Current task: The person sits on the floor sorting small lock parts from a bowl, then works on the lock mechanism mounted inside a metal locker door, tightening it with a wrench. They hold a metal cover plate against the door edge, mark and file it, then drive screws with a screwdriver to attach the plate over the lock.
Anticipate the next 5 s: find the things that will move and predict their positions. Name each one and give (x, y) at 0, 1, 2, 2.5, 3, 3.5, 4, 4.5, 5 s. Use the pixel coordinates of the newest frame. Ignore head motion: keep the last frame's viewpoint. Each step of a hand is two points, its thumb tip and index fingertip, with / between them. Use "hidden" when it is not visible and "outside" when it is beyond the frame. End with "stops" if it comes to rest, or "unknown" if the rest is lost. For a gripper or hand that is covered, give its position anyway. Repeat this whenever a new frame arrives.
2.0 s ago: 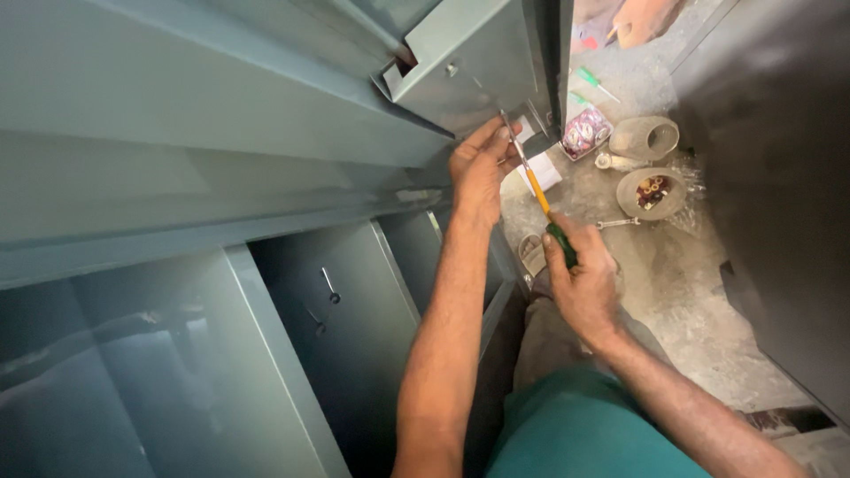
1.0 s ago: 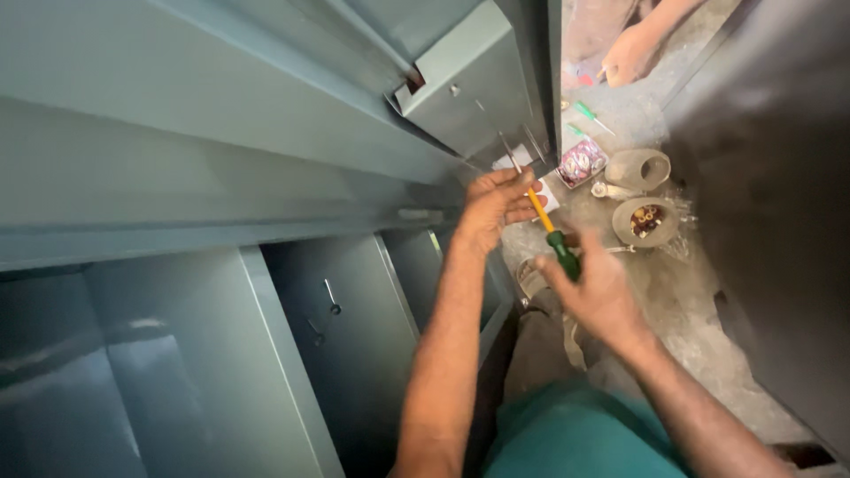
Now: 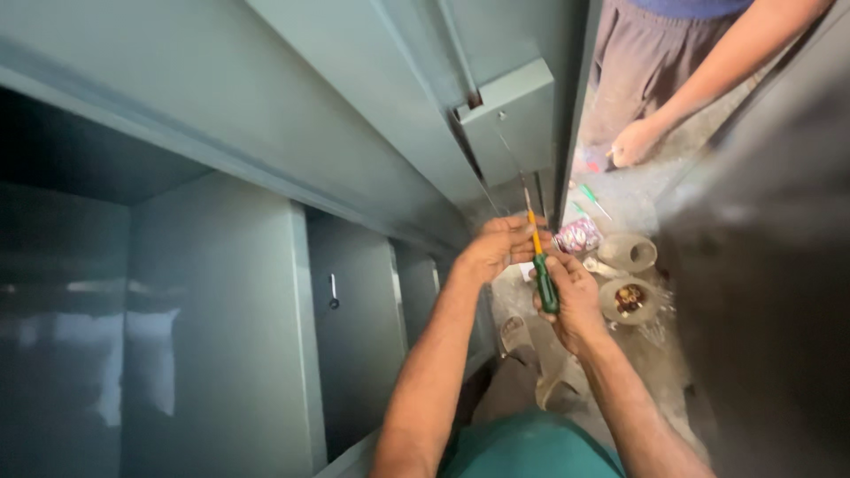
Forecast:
screwdriver with green handle and yellow shaft: (537, 243) (557, 231) (552, 233) (552, 233) (556, 233) (563, 207) (560, 199) (560, 198) (577, 193)
left hand: (535, 227)/(543, 224) (547, 217)/(558, 213) (546, 213)/(550, 216) (547, 209)/(551, 212) (531, 183)/(532, 163) (524, 138)/(522, 117) (522, 133)/(524, 114) (534, 146)/(544, 138) (531, 148)/(543, 130)
right hand: (551, 261)/(545, 255) (563, 265)/(576, 248) (554, 261)/(565, 248) (553, 259)/(567, 246) (567, 275)/(584, 251) (581, 246)/(588, 222) (575, 242)/(585, 219) (582, 241)/(580, 214) (600, 247)/(605, 212)

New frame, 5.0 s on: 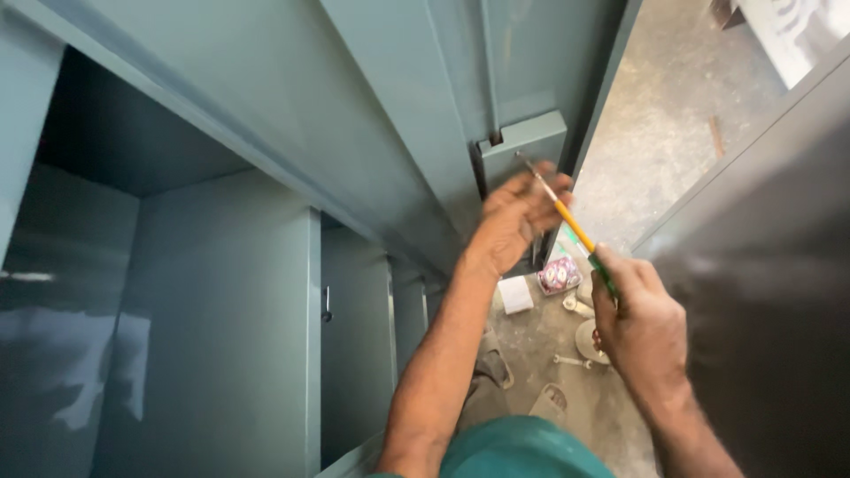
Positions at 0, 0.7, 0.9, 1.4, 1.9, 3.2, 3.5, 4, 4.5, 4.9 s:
screwdriver with green handle and yellow shaft: (575, 228) (576, 231) (573, 229) (579, 228) (570, 228) (559, 234) (560, 234) (569, 232) (558, 229) (561, 225)
left hand: (536, 185)/(547, 170) (521, 168)/(528, 157) (521, 167)/(527, 157) (519, 168)/(527, 157) (511, 168)/(518, 160) (508, 168)/(518, 161) (507, 167)/(517, 161) (526, 185)/(539, 176) stops
right hand: (595, 278)/(601, 247) (591, 285)/(585, 256) (586, 285)/(583, 255) (595, 270)/(600, 243) (593, 277)/(598, 253) (579, 292)/(583, 269) (579, 290)/(584, 266) (592, 273)/(596, 254) (575, 285)/(579, 257) (583, 281)/(587, 247)

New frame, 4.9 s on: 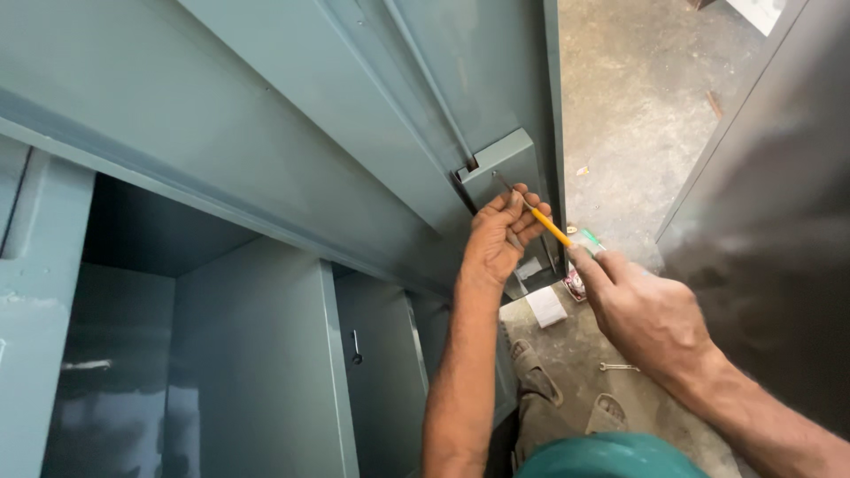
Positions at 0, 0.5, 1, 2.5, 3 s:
left hand: (516, 196)/(525, 190) (493, 181)/(505, 178) (518, 199)/(527, 193) (532, 208)/(541, 205) (533, 218)/(546, 210)

